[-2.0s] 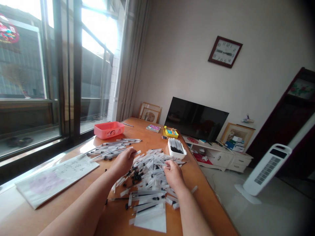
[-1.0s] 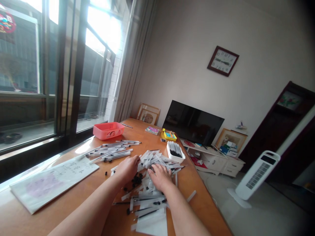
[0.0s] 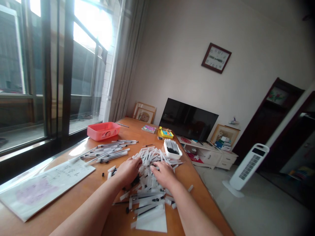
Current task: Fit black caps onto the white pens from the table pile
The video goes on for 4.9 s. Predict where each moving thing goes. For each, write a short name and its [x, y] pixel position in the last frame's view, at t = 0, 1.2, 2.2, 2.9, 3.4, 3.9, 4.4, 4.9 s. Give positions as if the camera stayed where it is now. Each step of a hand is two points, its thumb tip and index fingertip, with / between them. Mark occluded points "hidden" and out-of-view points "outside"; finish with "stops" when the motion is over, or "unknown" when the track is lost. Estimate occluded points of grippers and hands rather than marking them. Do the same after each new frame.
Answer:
left hand: [140, 164]/[141, 165] [138, 159]/[138, 161] [132, 158]/[133, 159] [131, 157]/[133, 159] [137, 162]/[139, 162] [153, 171]/[152, 172] [157, 170]/[155, 175] [161, 170]/[155, 178]
right hand: [152, 167]/[153, 165] [169, 174]/[170, 165] [160, 172]/[158, 166] [136, 170]/[138, 171] [153, 163]/[151, 165] [161, 164]/[157, 172] [165, 162]/[162, 171] [171, 160]/[166, 167]

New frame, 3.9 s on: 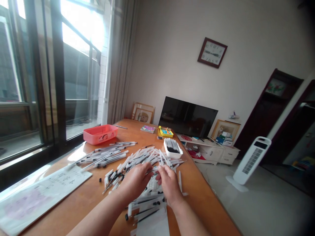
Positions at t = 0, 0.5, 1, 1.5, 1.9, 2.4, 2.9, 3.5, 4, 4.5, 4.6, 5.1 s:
bunch of white pen barrels: [161, 159] [165, 157] [165, 157] [165, 158] [161, 169] [164, 158] stops
white pen with black refill: [154, 170] [157, 171] [158, 171] [143, 165] [149, 165] [157, 169] stops
left hand: [152, 173]/[151, 174] [156, 172]/[154, 178] [160, 173]/[154, 181] [146, 162]/[149, 161] [150, 162]/[152, 164] [155, 164]/[154, 172] [156, 168]/[152, 178] [154, 166]/[152, 178] [156, 168]/[152, 175] [155, 169]/[152, 176] [153, 166]/[151, 178] [154, 167]/[151, 178]
right hand: [160, 165]/[157, 174] [164, 164]/[161, 173] [170, 160]/[165, 169] [162, 165]/[159, 163] [151, 174]/[149, 182] [166, 163]/[163, 165] [167, 163]/[162, 166] stops

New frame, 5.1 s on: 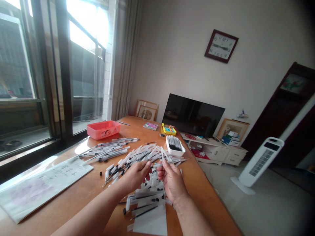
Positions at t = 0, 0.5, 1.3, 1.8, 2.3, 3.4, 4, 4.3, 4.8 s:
bunch of white pen barrels: [163, 155] [164, 155] [166, 158] [164, 156] [164, 155] [166, 154] [167, 154] [172, 158] [166, 155]
white pen with black refill: [156, 165] [157, 166] [123, 151] [115, 153] hidden hidden hidden hidden hidden
white pen with black refill: hidden hidden hidden hidden [119, 153] [160, 165] [162, 166] [159, 165] [156, 166]
left hand: [153, 163]/[151, 174] [151, 170]/[149, 171] [122, 156]/[125, 154] [113, 160]/[114, 157] [116, 157]/[116, 158] [158, 169]/[156, 172] [162, 166]/[158, 175] [153, 160]/[154, 169] [154, 162]/[155, 173]
right hand: [164, 160]/[161, 164] [169, 158]/[167, 165] [168, 166]/[170, 157] [163, 167]/[164, 160] [160, 169]/[158, 165] [170, 157]/[167, 165] [174, 157]/[170, 165] [181, 155]/[177, 158] [164, 160]/[158, 162]

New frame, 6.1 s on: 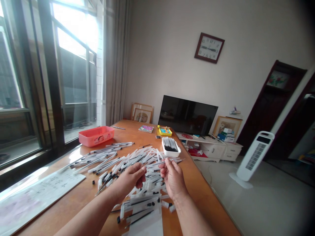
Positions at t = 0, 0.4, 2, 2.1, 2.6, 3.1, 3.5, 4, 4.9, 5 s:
bunch of white pen barrels: [159, 156] [160, 156] [160, 157] [161, 157] [172, 161] [164, 159] [159, 158] stops
white pen with black refill: [154, 165] [154, 165] [153, 166] [153, 166] [145, 169] [129, 163] [111, 161] hidden hidden hidden
white pen with black refill: hidden hidden hidden hidden hidden hidden hidden [121, 159] [154, 167] [154, 168]
left hand: [147, 166]/[145, 176] [147, 165]/[145, 174] [146, 168]/[142, 174] [147, 170]/[144, 169] [141, 170]/[139, 174] [126, 165]/[127, 164] [109, 166]/[111, 165] [119, 161]/[119, 162] [150, 170]/[150, 174] [151, 171]/[150, 176]
right hand: [167, 158]/[163, 162] [167, 158]/[163, 161] [172, 156]/[169, 160] [172, 157]/[169, 161] [182, 156]/[179, 159] unknown

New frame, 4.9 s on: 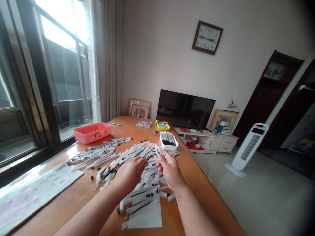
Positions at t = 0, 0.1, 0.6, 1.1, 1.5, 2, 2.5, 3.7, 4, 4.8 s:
bunch of white pen barrels: [157, 150] [158, 150] [177, 143] [158, 150] [158, 152] [159, 151] [159, 151] [159, 151] [159, 151] [168, 155]
white pen with black refill: [151, 161] [151, 161] [145, 162] [150, 165] [149, 165] [152, 160] [152, 159] [151, 159] [152, 160] [145, 159]
left hand: [148, 164]/[148, 167] [148, 164]/[147, 169] [147, 164]/[145, 174] [148, 162]/[147, 171] [150, 165]/[148, 173] [146, 160]/[143, 168] [145, 158]/[143, 168] [145, 158]/[144, 170] [146, 159]/[144, 170] [142, 160]/[138, 167]
right hand: [159, 154]/[157, 159] [160, 154]/[158, 160] [172, 150]/[172, 151] [158, 157]/[157, 156] [153, 159]/[151, 166] [164, 152]/[162, 157] [165, 152]/[162, 155] [165, 151]/[163, 155] [166, 152]/[163, 155] [175, 149]/[173, 155]

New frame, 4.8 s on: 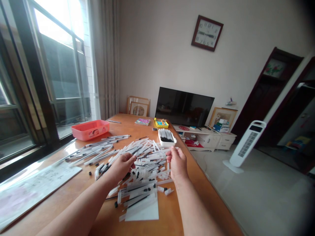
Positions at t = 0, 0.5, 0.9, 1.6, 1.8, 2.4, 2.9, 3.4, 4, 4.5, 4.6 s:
bunch of white pen barrels: [165, 151] [168, 149] [165, 148] [157, 148] [155, 148] stops
white pen with black refill: [142, 155] [130, 154] [106, 154] hidden hidden hidden hidden hidden hidden hidden hidden
white pen with black refill: hidden hidden hidden [113, 145] [124, 146] [148, 156] [147, 156] [148, 157] [146, 158] stops
left hand: [140, 156]/[136, 163] [129, 157]/[127, 158] [105, 154]/[103, 153] [110, 151]/[110, 148] [123, 150]/[122, 148] [143, 159]/[143, 158] [141, 157]/[138, 165] [142, 159]/[138, 165] [139, 158]/[136, 165] stops
right hand: [172, 145]/[171, 152] [176, 144]/[174, 148] [175, 144]/[173, 143] [163, 153]/[165, 146] [159, 156]/[160, 148] [161, 148]/[159, 155] [160, 149]/[157, 152] [159, 150]/[160, 159] [158, 150]/[157, 161] stops

